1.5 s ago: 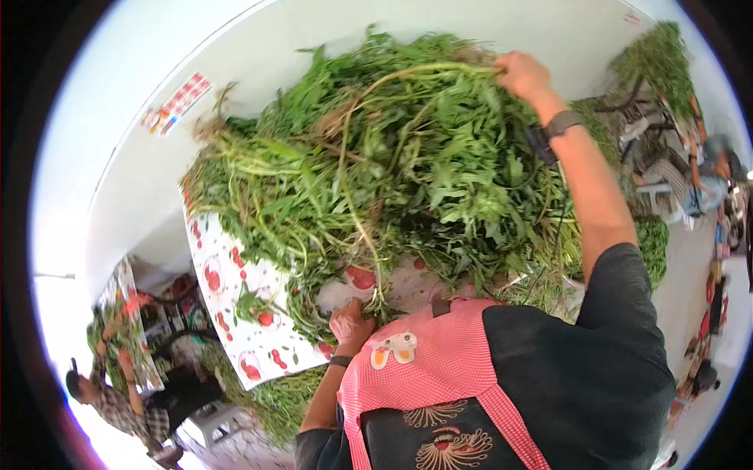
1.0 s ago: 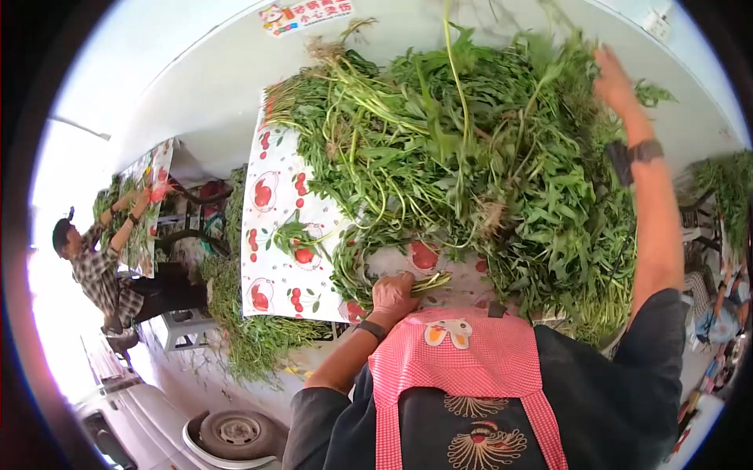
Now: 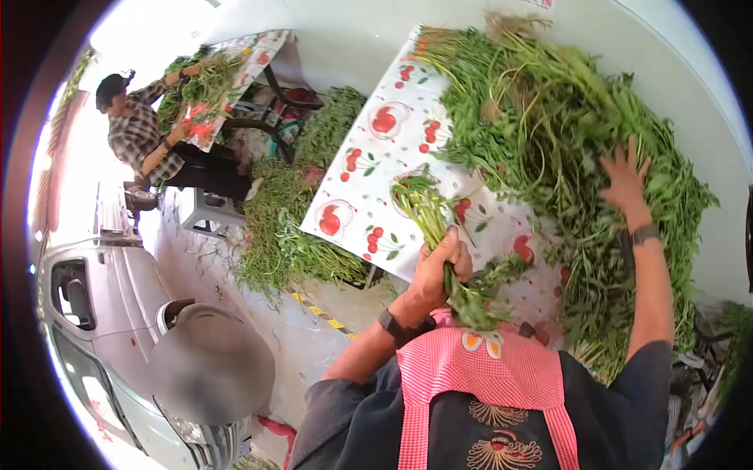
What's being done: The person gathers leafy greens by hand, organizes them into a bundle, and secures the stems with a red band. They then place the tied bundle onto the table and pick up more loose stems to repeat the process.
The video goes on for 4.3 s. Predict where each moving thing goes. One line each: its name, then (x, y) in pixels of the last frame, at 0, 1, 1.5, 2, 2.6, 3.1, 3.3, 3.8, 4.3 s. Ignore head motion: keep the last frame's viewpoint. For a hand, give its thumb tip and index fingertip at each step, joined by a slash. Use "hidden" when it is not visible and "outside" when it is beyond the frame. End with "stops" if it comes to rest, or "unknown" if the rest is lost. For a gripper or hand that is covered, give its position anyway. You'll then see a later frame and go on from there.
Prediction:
bundle of trimmed leafy stems: (453, 261) (560, 188) (616, 146) (597, 173) (578, 233) (554, 293) (566, 300) (517, 282) (526, 281)
large heap of rooted greens: (576, 153) (600, 182) (629, 154) (614, 143) (597, 135) stops
left hand: (454, 232)/(453, 258) (569, 159)/(571, 172) (624, 119)/(625, 128) (610, 146)/(611, 153) (594, 185)/(594, 198) (577, 247)/(572, 261) (590, 257)/(586, 271) (533, 247)/(529, 249) (540, 246)/(532, 253)
right hand: (607, 193)/(607, 160) (619, 221)/(617, 210) (650, 148)/(662, 161) (630, 177)/(634, 184) (690, 312)/(692, 302) (687, 324)/(690, 315) (686, 326)/(690, 320) (726, 314)/(721, 310) (692, 277)/(696, 265)

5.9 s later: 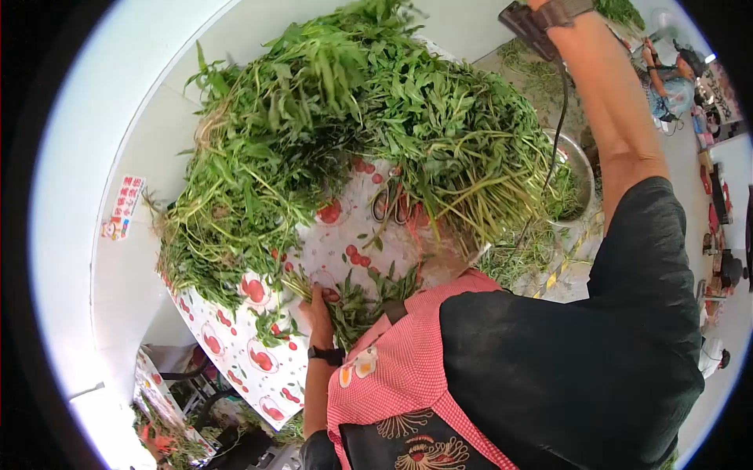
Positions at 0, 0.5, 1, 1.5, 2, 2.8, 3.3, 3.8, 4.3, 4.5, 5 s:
bundle of trimmed leafy stems: hidden hidden hidden (322, 349) (312, 349) (318, 346) (325, 352) (307, 357) (269, 362) (289, 354) (300, 353)
large heap of rooted greens: (271, 147) (271, 147) (271, 147) (265, 164) (283, 132) (256, 167) (270, 241) stops
small leafy sprig: (269, 327) (269, 327) (269, 327) (269, 327) (269, 327) (269, 327) (341, 236) (331, 300) stops

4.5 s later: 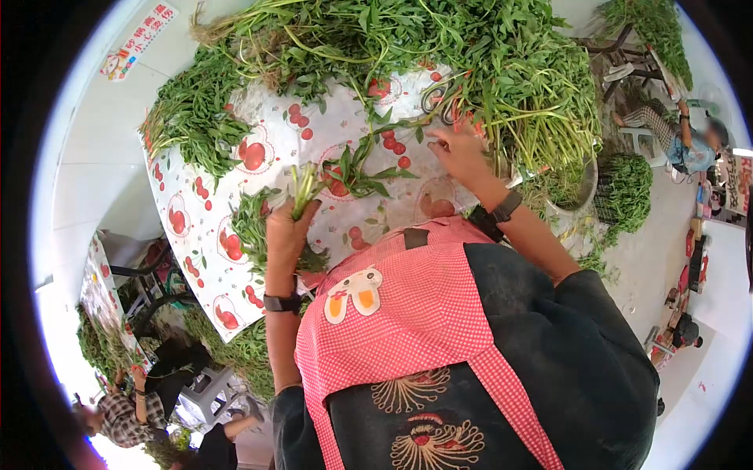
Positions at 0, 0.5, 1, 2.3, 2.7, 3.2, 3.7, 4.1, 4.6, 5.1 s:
bundle of trimmed leafy stems: (280, 231) (288, 238) (313, 226) (338, 221) (344, 220) (346, 224) (352, 228) (350, 227) (347, 227) (342, 226)
left hand: (316, 205)/(305, 204) (331, 213)/(327, 218) (324, 191)/(338, 205) (356, 205)/(372, 213) (358, 210)/(370, 223) (367, 213)/(374, 227) (375, 215)/(378, 227) (373, 203)/(373, 216) stops
right hand: (432, 148)/(427, 134) (445, 151)/(439, 135) (379, 180)/(371, 161) (350, 175)/(355, 179) (359, 181)/(345, 145) (363, 185)/(343, 162) (348, 198)/(339, 177) (352, 194)/(345, 154) (356, 190)/(344, 158) (357, 176)/(355, 171)

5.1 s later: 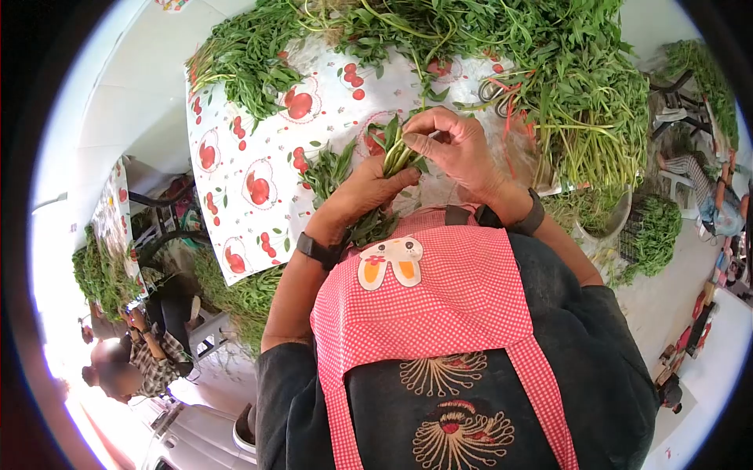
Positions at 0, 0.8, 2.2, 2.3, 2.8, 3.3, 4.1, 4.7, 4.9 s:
bundle of trimmed leafy stems: (379, 188) (374, 180) (346, 209) (347, 213) (337, 180) (360, 148) (386, 161) (357, 186) (343, 191)
left hand: (419, 174)/(413, 181) (415, 159)/(412, 174) (395, 189)/(399, 185) (390, 191)/(393, 187) (328, 205)/(328, 178) (395, 152)/(381, 112) (423, 170)/(414, 158) (388, 168)/(374, 175) (368, 160)/(358, 169)
right hand: (407, 140)/(406, 135) (403, 147)/(410, 132) (363, 148)/(359, 144) (359, 149)/(357, 146) (392, 127)/(391, 128) (391, 128)/(392, 127) (424, 100)/(387, 101) (451, 111)/(436, 98) (416, 161)/(411, 139)

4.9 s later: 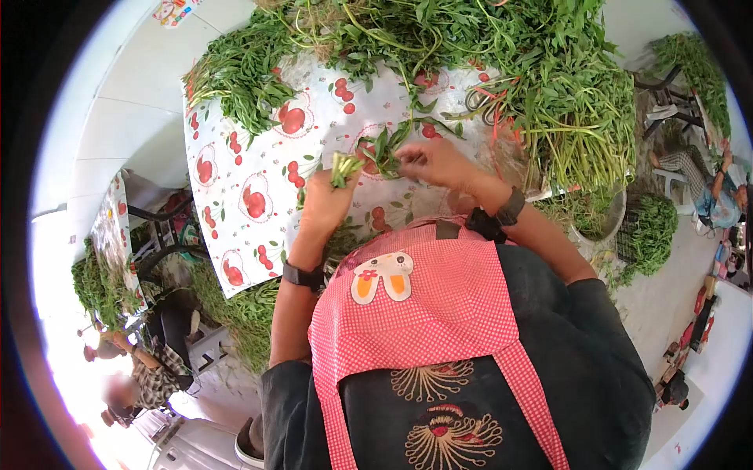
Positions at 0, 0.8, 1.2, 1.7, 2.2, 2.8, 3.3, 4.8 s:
bundle of trimmed leafy stems: (335, 202) (331, 196) (367, 186) (434, 187) (403, 174) (408, 179) (415, 179) (411, 173)
single green stem: hidden hidden (538, 173) (477, 184) (467, 160) (430, 173) hidden hidden
left hand: (358, 172)/(349, 181) (353, 162)/(346, 182) (394, 156)/(387, 172) (464, 181)/(480, 167) (444, 157)/(444, 161) (425, 177)/(435, 173) (447, 176)/(457, 166) (439, 137)/(438, 161)
right hand: (404, 172)/(399, 151) (511, 142)/(511, 134) (549, 169)/(560, 174) (493, 190)/(490, 179) (471, 158)/(461, 144) (439, 151)/(445, 127) (445, 152)/(453, 117) (539, 152)/(542, 146)

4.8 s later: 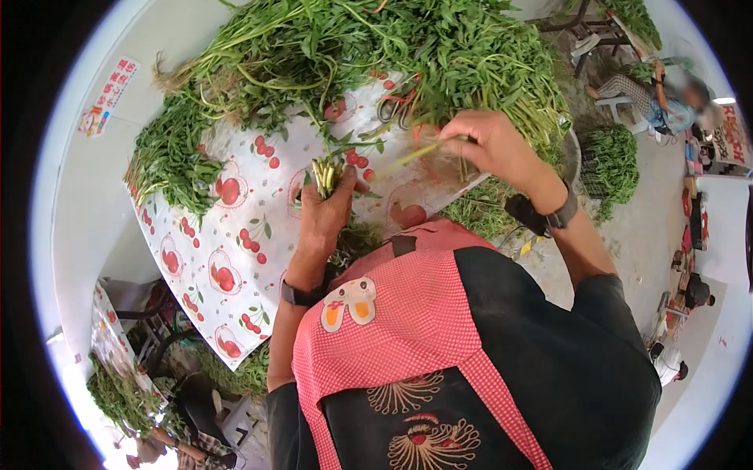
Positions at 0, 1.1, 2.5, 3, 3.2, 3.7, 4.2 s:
bundle of trimmed leafy stems: (335, 211) (322, 216) (301, 219) stops
single thick green stem: (418, 153) (324, 115) (296, 173) (309, 200) (308, 197) (299, 212) (305, 204)
left hand: (349, 168)/(357, 190) (322, 176)/(334, 184) (262, 171)/(297, 170) (257, 169)/(280, 168) (254, 171)/(274, 167) (257, 173)/(275, 169) (263, 169)/(277, 167)
right hand: (448, 144)/(450, 137) (331, 142)/(327, 146) (321, 178)/(316, 171) (308, 172)/(301, 189) (310, 167)/(300, 187) (309, 218)/(304, 209) (321, 219)/(302, 217)

